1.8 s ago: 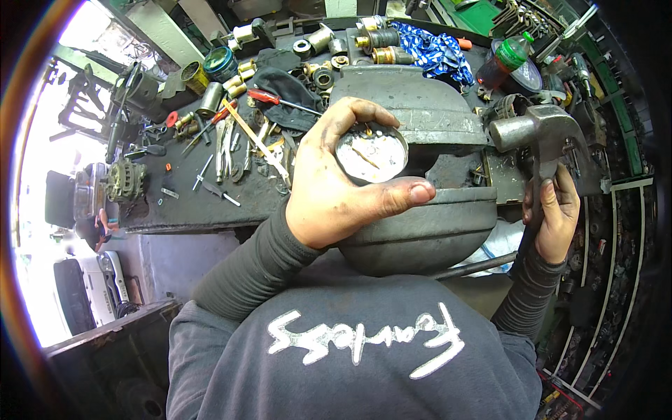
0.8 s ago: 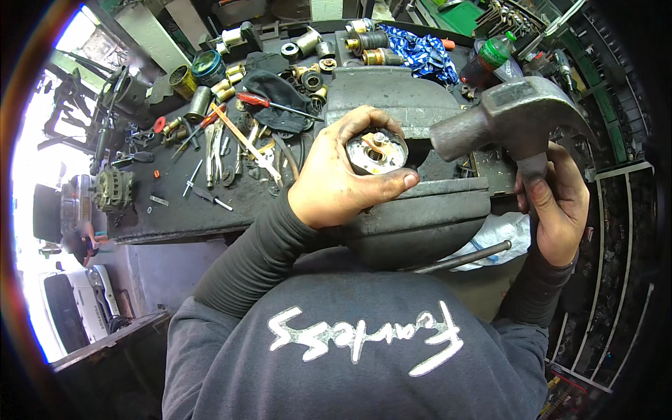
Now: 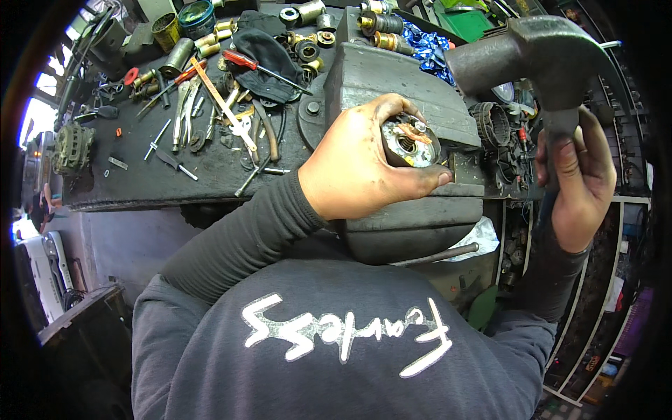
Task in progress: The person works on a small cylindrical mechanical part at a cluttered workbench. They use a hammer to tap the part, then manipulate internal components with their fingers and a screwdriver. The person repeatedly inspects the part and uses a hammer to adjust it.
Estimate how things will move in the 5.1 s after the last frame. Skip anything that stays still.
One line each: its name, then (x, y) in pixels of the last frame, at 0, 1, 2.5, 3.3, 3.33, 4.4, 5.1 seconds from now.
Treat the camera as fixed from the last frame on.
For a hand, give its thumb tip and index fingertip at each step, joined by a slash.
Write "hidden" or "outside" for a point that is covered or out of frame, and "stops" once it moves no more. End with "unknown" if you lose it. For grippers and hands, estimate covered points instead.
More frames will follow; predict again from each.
cylindrical metal solenoid with copper contact: (410, 143) (404, 139) (407, 151) (386, 114) (385, 113) (402, 153) (396, 145)
claw hammer with blue grip: (561, 115) (512, 151) (558, 147) (540, 182) (539, 183) (571, 126) (538, 109)
left hand: (442, 183)/(421, 129) (447, 177)/(418, 127) (439, 196)/(414, 135) (429, 141)/(409, 100) (429, 140)/(408, 99) (436, 186)/(411, 132) (433, 180)/(409, 132)
right hand: (566, 138)/(568, 94) (517, 166)/(523, 130) (548, 163)/(549, 128) (535, 194)/(540, 155) (535, 194)/(538, 156) (559, 147)/(558, 88) (558, 119)/(552, 57)

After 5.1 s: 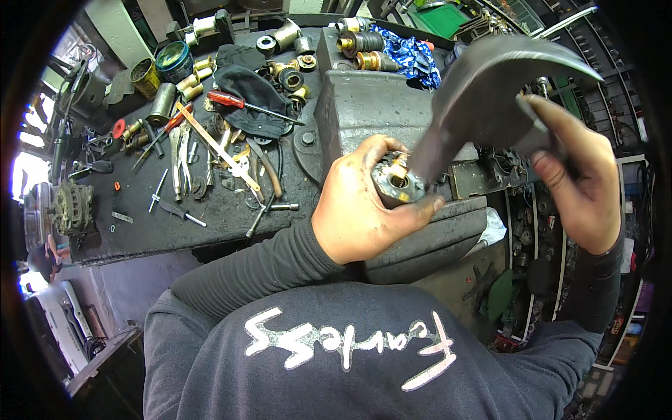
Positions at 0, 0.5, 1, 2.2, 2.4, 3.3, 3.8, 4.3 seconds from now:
cylindrical metal solenoid with copper contact: (398, 181) (403, 180) (395, 176) (404, 213) (387, 126) (410, 166) (403, 160) (400, 156)
claw hammer with blue grip: (530, 131) (566, 116) (562, 102) (562, 176) (561, 185) (544, 222) (533, 228) (526, 235)
left hand: (437, 210)/(408, 165) (437, 208)/(408, 161) (436, 199)/(403, 159) (436, 245)/(430, 154) (441, 148)/(417, 85) (446, 191)/(426, 147) (439, 178)/(418, 130) (434, 162)/(418, 123)
right hand: (550, 138)/(542, 75) (561, 140)/(553, 77) (571, 116)/(568, 68) (566, 181)/(565, 149) (564, 193)/(563, 162) (551, 229)/(542, 208) (540, 233)/(530, 220) (534, 240)/(523, 227)

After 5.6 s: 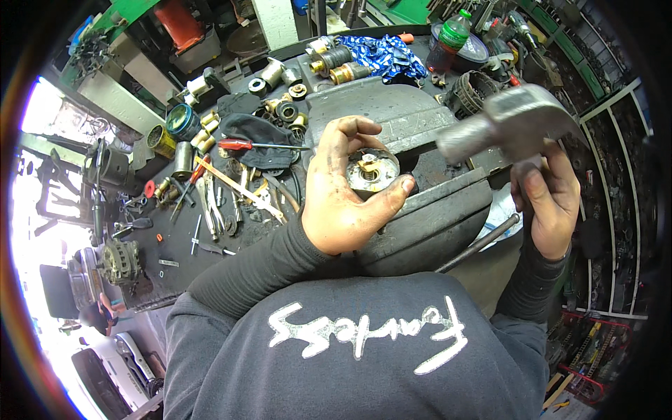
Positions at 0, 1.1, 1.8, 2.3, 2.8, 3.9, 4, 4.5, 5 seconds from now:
cylindrical metal solenoid with copper contact: (372, 171) (384, 172) (383, 170) (383, 171) (381, 170) (382, 170) (383, 172) (385, 171) (379, 172)
claw hammer with blue grip: (527, 160) (498, 102) (474, 93) (491, 36) (505, 25) (498, 40) (486, 67) (490, 81) (483, 95)
left hand: (404, 187)/(368, 126) (413, 189)/(363, 107) (415, 186)/(369, 107) (414, 187)/(365, 108) (413, 184)/(370, 110) (410, 185)/(367, 114) (411, 184)/(366, 114) (414, 188)/(372, 111) (415, 187)/(368, 117)
right hand: (529, 168)/(522, 138) (495, 111)/(485, 68) (490, 67)/(460, 17) (490, 66)/(460, 21) (518, 56)/(497, 19) (510, 59)/(483, 13) (507, 62)/(478, 10) (518, 66)/(489, 10) (502, 74)/(477, 17)

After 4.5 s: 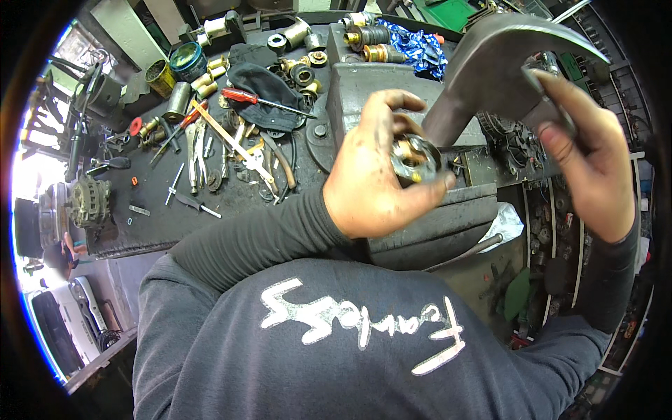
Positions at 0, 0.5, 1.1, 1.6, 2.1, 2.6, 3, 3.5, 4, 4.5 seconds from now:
cylindrical metal solenoid with copper contact: (415, 161) (409, 160) (415, 159) (410, 159) (415, 160) (416, 204) (447, 222) (409, 198) (397, 169) (406, 162)
claw hammer with blue grip: (541, 111) (533, 122) (551, 100) (521, 129) (584, 111) (571, 247) (536, 281) (531, 261) (526, 248) (515, 235)
left hand: (438, 184)/(419, 97) (440, 184)/(413, 101) (439, 186)/(415, 99) (444, 184)/(417, 101) (439, 180)/(414, 95) (447, 230)/(422, 76) (477, 252)/(492, 82) (432, 205)/(420, 139) (461, 169)/(391, 88) (468, 164)/(387, 82)
right hand: (570, 110)/(562, 53) (557, 111)/(551, 54) (554, 112)/(548, 57) (546, 126)/(546, 79) (585, 119)/(571, 86) (580, 257)/(572, 226) (549, 284)/(542, 260) (541, 263)/(533, 244) (537, 249)/(526, 231) (528, 232)/(514, 217)

